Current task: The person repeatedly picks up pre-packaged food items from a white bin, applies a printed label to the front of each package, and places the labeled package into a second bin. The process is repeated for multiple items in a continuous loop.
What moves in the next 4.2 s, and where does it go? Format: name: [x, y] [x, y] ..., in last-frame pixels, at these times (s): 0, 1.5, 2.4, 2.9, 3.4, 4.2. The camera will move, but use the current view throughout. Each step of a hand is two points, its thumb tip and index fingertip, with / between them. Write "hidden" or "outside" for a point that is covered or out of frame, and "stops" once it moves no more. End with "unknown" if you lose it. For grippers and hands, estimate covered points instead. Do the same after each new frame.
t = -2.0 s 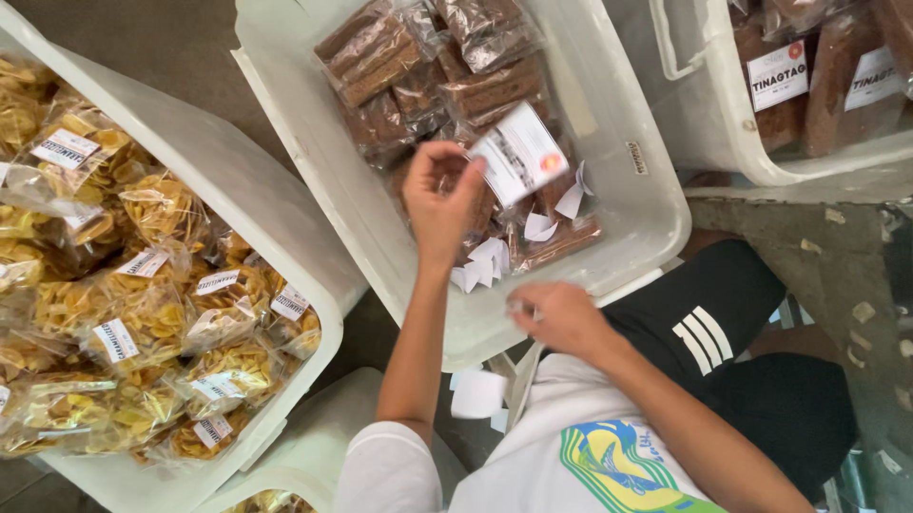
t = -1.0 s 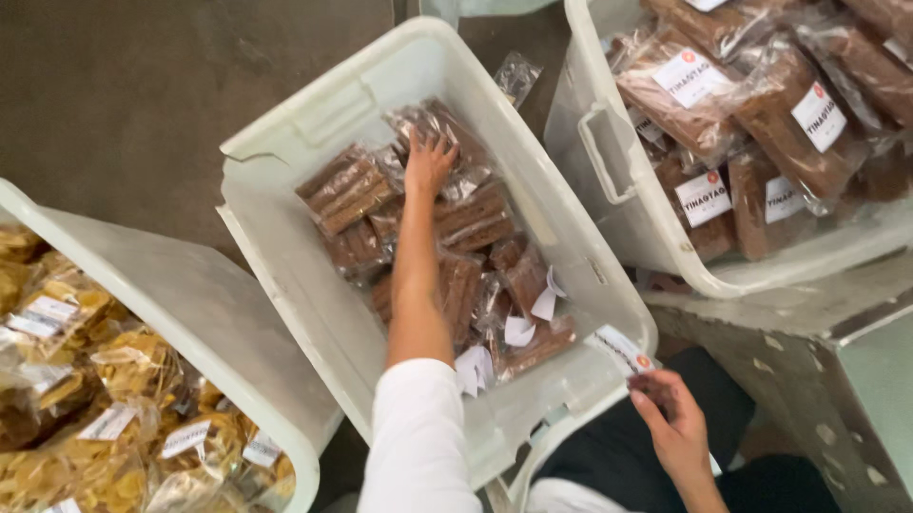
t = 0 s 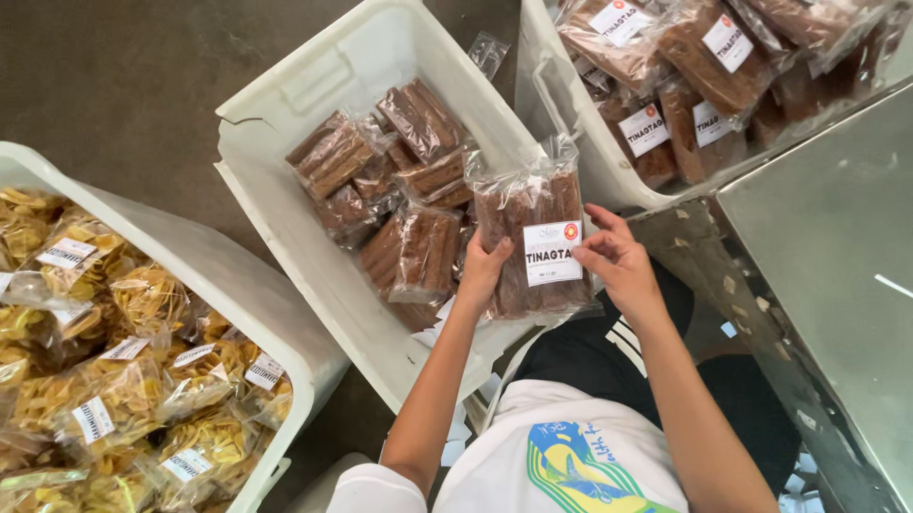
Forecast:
clear pack of brown sticks: [531, 239] outside hidden hidden hidden hidden
white TINAGTAG label: [552, 252] outside hidden hidden hidden hidden
white TINAGTAG label: hidden [760, 229] [609, 300] [537, 305] [500, 211] [547, 254]
left hand: [512, 239]/[507, 220] [777, 238]/[773, 182] [623, 300]/[627, 286] [523, 278]/[532, 269] [472, 229]/[463, 223] [421, 119]/[404, 117]
right hand: [579, 253]/[579, 254] [814, 259]/[830, 255] [639, 297]/[642, 288] [562, 287]/[559, 285] [524, 253]/[525, 230] [571, 265]/[570, 258]

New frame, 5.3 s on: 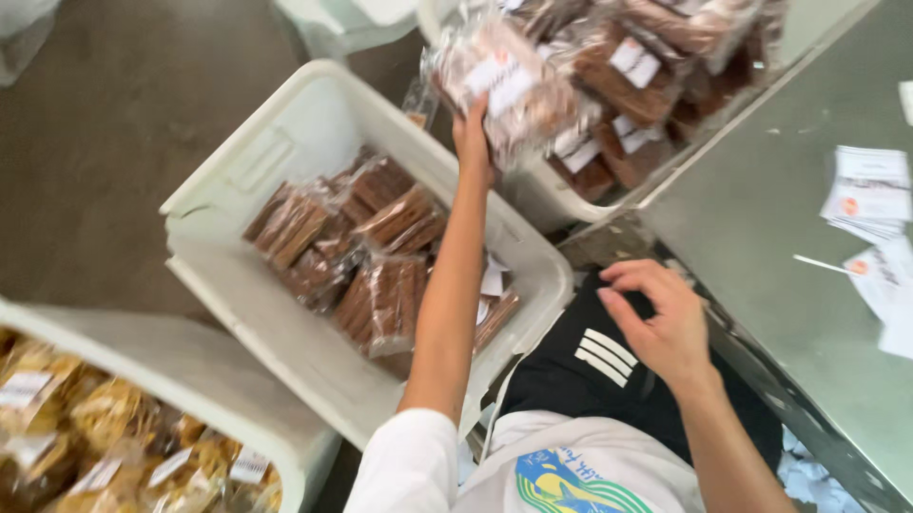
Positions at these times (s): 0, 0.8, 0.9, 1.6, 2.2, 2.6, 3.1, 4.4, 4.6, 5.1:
clear pack of brown sticks: [506, 88] [648, 126] stops
clear pack of brown sticks: hidden hidden hidden hidden hidden hidden hidden [485, 285] [509, 298] [548, 282]
white TINAGTAG label: [499, 80] [654, 109] stops
white TINAGTAG label: [872, 182] [864, 203] [875, 205] [584, 336] [557, 345] [545, 347] [411, 294] [562, 216] [555, 197] [614, 314]
left hand: [483, 94]/[464, 92] [630, 227]/[629, 196] [648, 238]/[643, 196] [593, 320]/[594, 308] [569, 329]/[570, 317] [555, 330]/[554, 319] [386, 291]/[386, 288] [457, 323]/[458, 309] [447, 340]/[416, 307] [524, 307]/[518, 280]
right hand: [610, 296]/[620, 291] [907, 194]/outside [909, 197]/outside [616, 314]/[613, 304] [586, 329]/[588, 321] [572, 326]/[570, 320] [498, 343]/[494, 341] [564, 279]/[558, 245] [535, 307]/[546, 233] [629, 322]/[631, 325]

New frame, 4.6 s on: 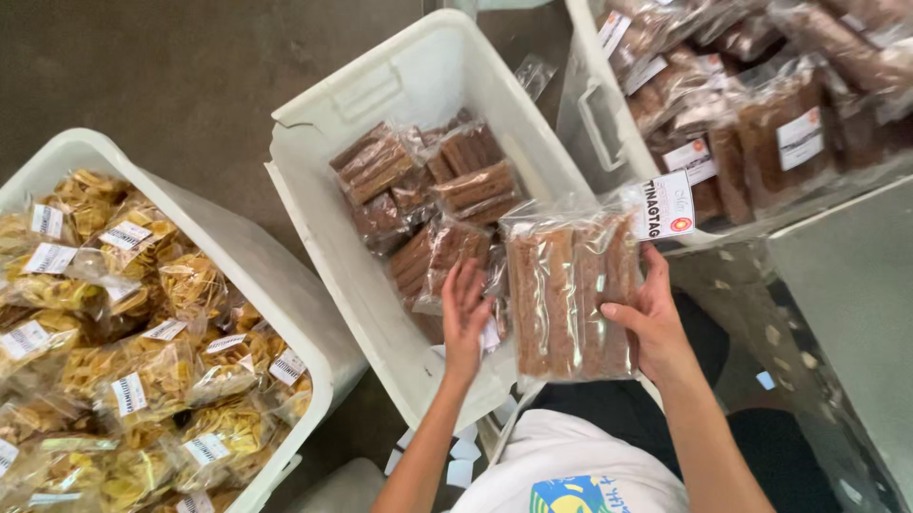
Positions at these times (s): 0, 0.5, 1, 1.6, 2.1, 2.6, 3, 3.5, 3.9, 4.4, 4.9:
clear pack of brown sticks: [573, 296] [624, 295] [634, 302] [755, 72] [738, 105] stops
white TINAGTAG label: [662, 207] [690, 340] [634, 319] [758, 61] [742, 76] stops
white TINAGTAG label: hidden outside outside outside outside [694, 342] [638, 345] [582, 355] [551, 358] [544, 363] [552, 353]
left hand: [503, 316]/[483, 275] [595, 307]/[595, 279] [612, 317]/[604, 280] [725, 104]/[712, 75] [793, 280]/[803, 231] [721, 339]/[727, 321] [653, 346]/[652, 337] [581, 346]/[591, 331] [553, 342]/[559, 329] [548, 341]/[551, 329] [548, 335]/[555, 326]
right hand: [605, 312]/[638, 241] [709, 357]/[710, 360] [658, 345]/[669, 350] outside outside [740, 345]/[734, 338] [667, 352]/[669, 344] [613, 354]/[604, 349] [581, 355]/[577, 350] [577, 354]/[577, 352] [582, 342]/[581, 344]

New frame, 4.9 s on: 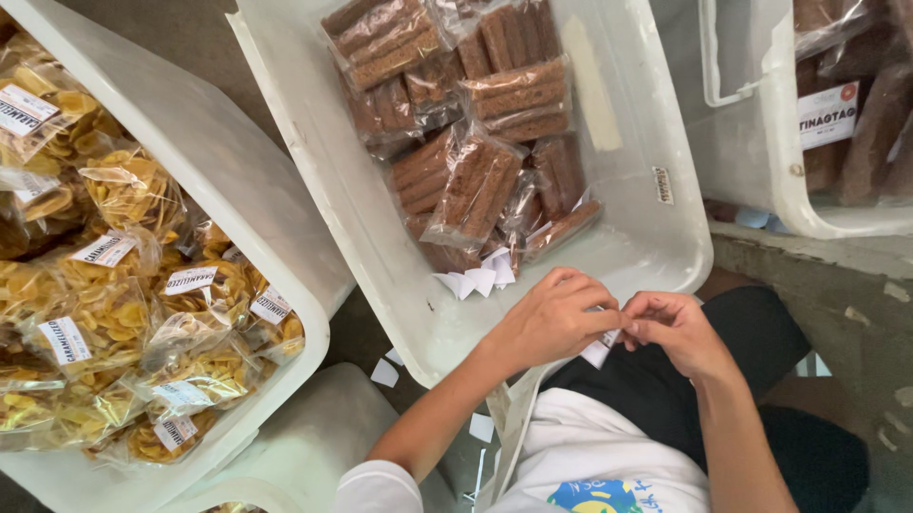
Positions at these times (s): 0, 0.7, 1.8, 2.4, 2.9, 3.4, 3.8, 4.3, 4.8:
clear pack of brown sticks: [562, 228] [562, 228] [551, 198] [656, 306] [671, 326] [642, 285] outside outside outside
white TINAGTAG label: [601, 343] [617, 275] [705, 333] [761, 342] [692, 351] [650, 291] outside outside outside
white TINAGTAG label: outside outside outside outside outside outside outside outside [851, 421]
left hand: [604, 328]/[617, 321] [590, 282]/[585, 272] [538, 236]/[530, 204] [616, 295]/[625, 221] [648, 312]/[647, 268] [637, 273]/[623, 218] outside outside outside
right hand: [627, 323]/[624, 323] [613, 314]/[653, 271] [705, 346]/[762, 309] [778, 361]/[791, 353] [714, 365]/[836, 338] [706, 368]/[816, 332] outside outside [900, 447]/[912, 439]

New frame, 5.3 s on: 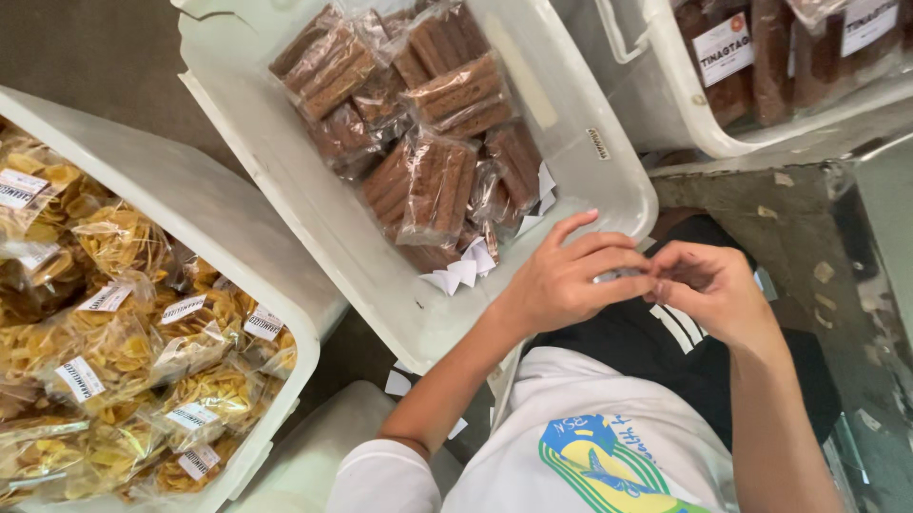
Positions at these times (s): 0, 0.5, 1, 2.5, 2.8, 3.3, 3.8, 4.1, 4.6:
clear pack of brown sticks: [516, 161] [516, 161] [513, 159] [529, 165] [580, 206] [573, 191] outside outside hidden
white TINAGTAG label: [628, 275] [464, 183] [634, 239] [624, 225] [588, 218] [567, 189] hidden hidden hidden
white TINAGTAG label: hidden hidden hidden hidden hidden outside outside outside [842, 257]
left hand: [623, 286]/[645, 279] [430, 193]/[420, 192] [511, 150]/[489, 139] [517, 156]/[509, 137] [554, 187]/[550, 162] [557, 164]/[553, 133] outside [890, 83]/outside [912, 281]/outside
right hand: [650, 286]/[649, 278] [536, 294]/[535, 271] [636, 276]/[646, 248] [645, 239]/[647, 233] [613, 214]/[611, 216] [624, 229]/[649, 238] outside outside outside

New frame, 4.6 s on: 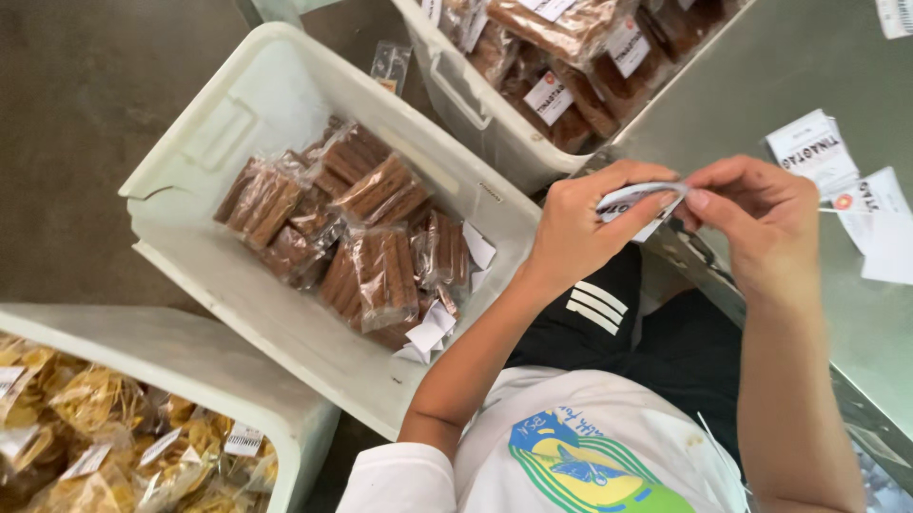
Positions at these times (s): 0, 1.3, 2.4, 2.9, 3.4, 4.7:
clear pack of brown sticks: [340, 278] [340, 278] [339, 253] [454, 220] [503, 238] outside
white TINAGTAG label: [639, 204] [458, 240] [504, 256] [513, 235] [519, 235] hidden
white TINAGTAG label: [813, 154] [813, 154] [813, 154] [813, 154] [813, 154] [787, 159]
left hand: [666, 201]/[671, 169] [428, 251]/[417, 247] [341, 265]/[334, 249] [436, 226]/[427, 206] [502, 235]/[471, 197] [644, 182]/[652, 167]
right hand: [700, 199]/[699, 189] [501, 299]/[493, 275] [513, 278]/[506, 253] [523, 234]/[523, 230] [522, 230]/[540, 230] [806, 142]/[823, 135]

